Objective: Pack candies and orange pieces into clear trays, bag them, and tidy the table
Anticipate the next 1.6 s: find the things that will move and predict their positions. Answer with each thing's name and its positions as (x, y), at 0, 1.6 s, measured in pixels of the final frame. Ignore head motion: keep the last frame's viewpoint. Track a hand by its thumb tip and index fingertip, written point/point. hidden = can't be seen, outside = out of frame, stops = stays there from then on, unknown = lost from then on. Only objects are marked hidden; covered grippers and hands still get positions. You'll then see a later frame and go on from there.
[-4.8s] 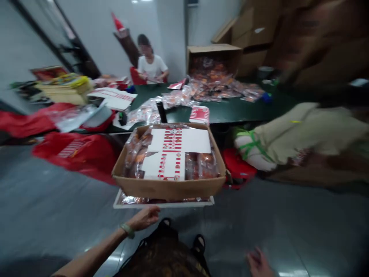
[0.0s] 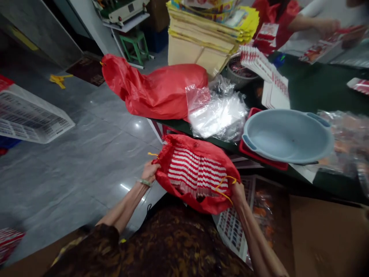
left hand: (161, 167)/(161, 163) (189, 176)/(181, 161)

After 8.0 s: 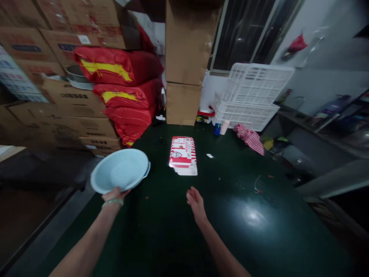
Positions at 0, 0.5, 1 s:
light blue basin with handles: (120, 171) (139, 153) (139, 153)
left hand: (126, 180)/(114, 179) (138, 194)/(131, 186) outside
right hand: (189, 196)/(192, 191) (209, 262)/(210, 245) outside/(229, 272)

